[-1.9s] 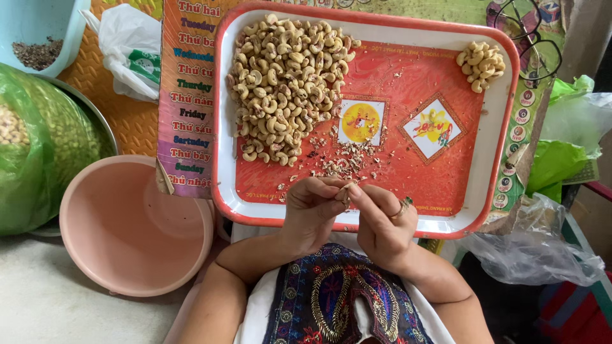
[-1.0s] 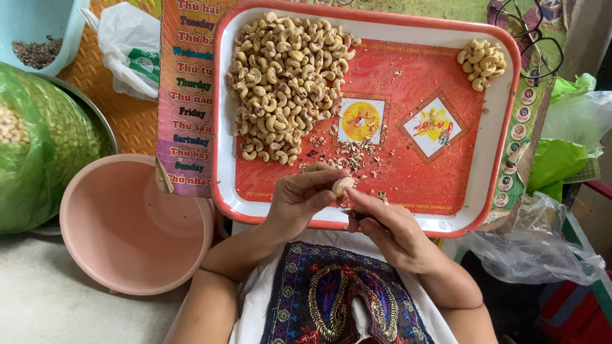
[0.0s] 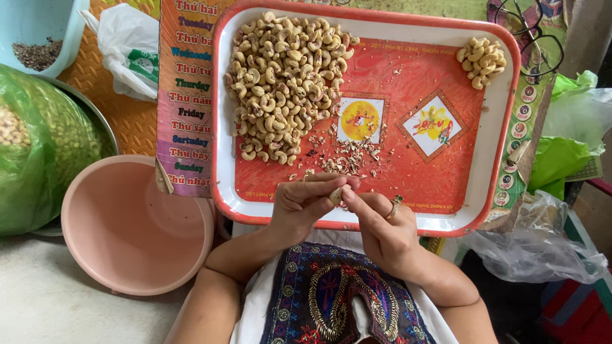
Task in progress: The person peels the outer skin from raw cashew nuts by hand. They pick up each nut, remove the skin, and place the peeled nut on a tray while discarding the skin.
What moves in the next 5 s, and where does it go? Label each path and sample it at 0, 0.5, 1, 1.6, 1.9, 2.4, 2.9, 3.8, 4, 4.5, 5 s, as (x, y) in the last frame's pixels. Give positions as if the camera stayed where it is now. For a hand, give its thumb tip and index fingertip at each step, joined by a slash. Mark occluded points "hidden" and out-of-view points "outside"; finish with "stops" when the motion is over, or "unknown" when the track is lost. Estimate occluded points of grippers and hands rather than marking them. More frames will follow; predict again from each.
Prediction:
pale whole cashew nut: (338, 195) (343, 200) (339, 198) (343, 202) (342, 203) (342, 203) (344, 200) (345, 207) (346, 209) (350, 205) (348, 195)
left hand: (336, 202)/(344, 179) (344, 210)/(344, 183) (338, 208)/(342, 184) (340, 213)/(340, 191) (341, 211)/(335, 187) (338, 212)/(327, 183) (343, 211)/(343, 188) (345, 214)/(342, 195) (342, 215)/(344, 195) (336, 211)/(346, 198) (349, 205)/(351, 188)
right hand: (361, 209)/(340, 192) (362, 207)/(341, 192) (362, 213)/(343, 196) (363, 220)/(354, 195) (370, 216)/(352, 197) (366, 217)/(351, 196) (366, 213)/(351, 200) (368, 217)/(355, 203) (364, 222)/(359, 202) (368, 222)/(360, 205) (366, 212)/(352, 188)

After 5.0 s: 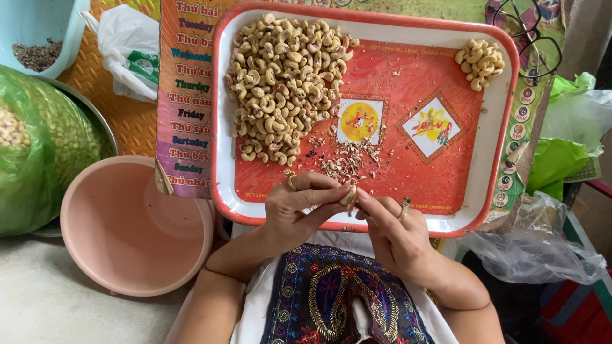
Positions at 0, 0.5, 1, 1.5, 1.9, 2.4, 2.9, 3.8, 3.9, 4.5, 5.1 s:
pale whole cashew nut: (348, 196) (348, 186) (348, 187) (350, 193) (350, 201) (345, 203) (345, 200) (346, 205) (346, 205) (348, 211) (348, 205)
left hand: (348, 206)/(350, 189) (346, 197)/(347, 184) (346, 198)/(347, 187) (343, 204)/(347, 197) (346, 209)/(352, 204) (341, 209)/(344, 199) (340, 209)/(342, 198) (346, 213)/(341, 205) (346, 213)/(340, 204) (346, 217)/(343, 208) (342, 213)/(347, 201)
right hand: (365, 213)/(352, 190) (373, 210)/(351, 187) (373, 209)/(355, 183) (367, 209)/(352, 182) (372, 212)/(354, 187) (372, 214)/(356, 188) (364, 217)/(354, 188) (366, 216)/(353, 202) (365, 215)/(353, 202) (369, 216)/(358, 201) (368, 223)/(362, 194)

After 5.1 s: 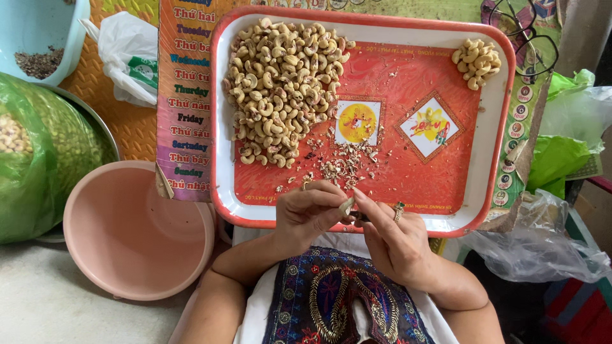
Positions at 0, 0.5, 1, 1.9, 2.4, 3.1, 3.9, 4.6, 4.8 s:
small dark peeling knife: (358, 217) (361, 213) (365, 208) (457, 142) (498, 113) (380, 234) (393, 218) (353, 212) (352, 212)
left hand: (341, 214)/(345, 201) (344, 216)/(342, 205) (348, 221)/(351, 211) (334, 209)/(339, 187) (294, 164)/(303, 176) (333, 224)/(339, 223) (348, 221)/(350, 216) (340, 213)/(340, 203) (341, 211)/(340, 205)
right hand: (367, 223)/(360, 194) (373, 218)/(360, 197) (375, 215)/(362, 182) (413, 153)/(412, 163) (483, 97)/(492, 123) (353, 221)/(355, 216) (360, 228)/(350, 231) (361, 216)/(348, 204) (363, 216)/(348, 203)

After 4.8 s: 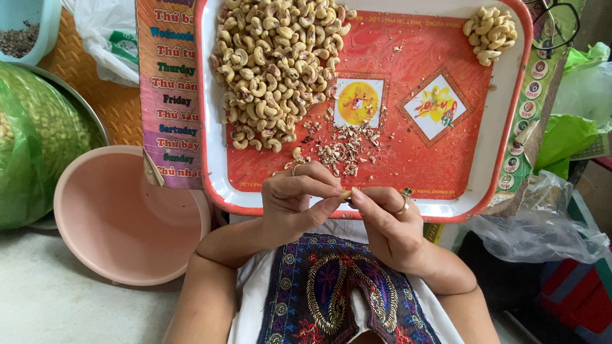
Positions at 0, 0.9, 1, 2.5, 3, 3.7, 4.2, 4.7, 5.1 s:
small dark peeling knife: (353, 203) (397, 180) hidden (381, 170) (396, 174) (351, 208) (342, 214) (336, 215) (334, 212)
tan cashew nut: hidden hidden hidden (278, 144) (299, 163) (331, 191) (328, 203) (327, 207) (326, 208)
left hand: (341, 202)/(340, 195) (347, 206)/(351, 199) (353, 214)/(356, 208) (275, 161)/(277, 150) (301, 158)/(303, 153) (330, 209)/(326, 179) (331, 216)/(325, 194) (331, 219)/(329, 196) (335, 225)/(333, 200)
right hand: (364, 206)/(348, 193) (375, 176)/(373, 170) (368, 214)/(376, 217) (341, 183)/(309, 177) (367, 171)/(340, 156) (356, 215)/(344, 191) (353, 216)/(333, 200) (355, 218)/(335, 206) (361, 218)/(333, 209)

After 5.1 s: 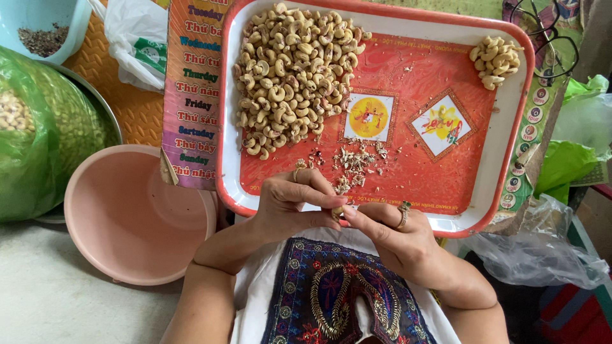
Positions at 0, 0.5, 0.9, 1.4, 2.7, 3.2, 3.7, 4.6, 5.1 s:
small dark peeling knife: (344, 217) (372, 217) (374, 213) (376, 208) (383, 223) (366, 212) (357, 220) (378, 225) hidden
tan cashew nut: (337, 212) (343, 204) (348, 202) (351, 199) (352, 208) (356, 201) (350, 214) stops
left hand: (344, 229)/(344, 204) (343, 216)/(342, 192) (353, 216)/(347, 190) (354, 212)/(354, 188) (359, 221)/(356, 196) (363, 217)/(359, 192) (356, 226)/(358, 202) (350, 234)/(352, 206) (351, 234)/(356, 207)
right hand: (369, 224)/(343, 213) (364, 212)/(351, 202) (372, 210)/(349, 199) (393, 213)/(376, 197) (384, 219)/(356, 205) (376, 213)/(365, 197) (376, 225)/(355, 214) (375, 231)/(353, 216) (379, 230)/(360, 217)

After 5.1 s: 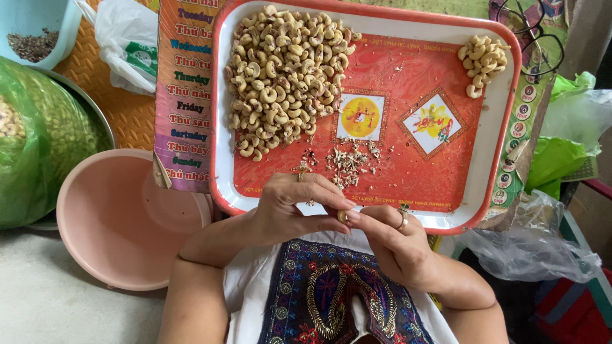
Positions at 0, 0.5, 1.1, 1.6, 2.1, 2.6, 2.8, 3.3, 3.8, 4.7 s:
left hand: (346, 233)/(350, 206) (347, 230)/(346, 206) (345, 228)/(352, 198) (346, 227)/(351, 202) (349, 227)/(355, 203) (351, 225)/(351, 206) (350, 225)/(349, 207) (347, 218)/(351, 193) (348, 227)/(347, 185) (347, 226)/(347, 191)
right hand: (373, 228)/(354, 216) (363, 226)/(350, 214) (378, 225)/(360, 213) (376, 225)/(353, 213) (372, 226)/(357, 215) (373, 225)/(358, 208) (374, 224)/(357, 209) (372, 223)/(359, 204) (377, 226)/(365, 206) (376, 222)/(360, 209)

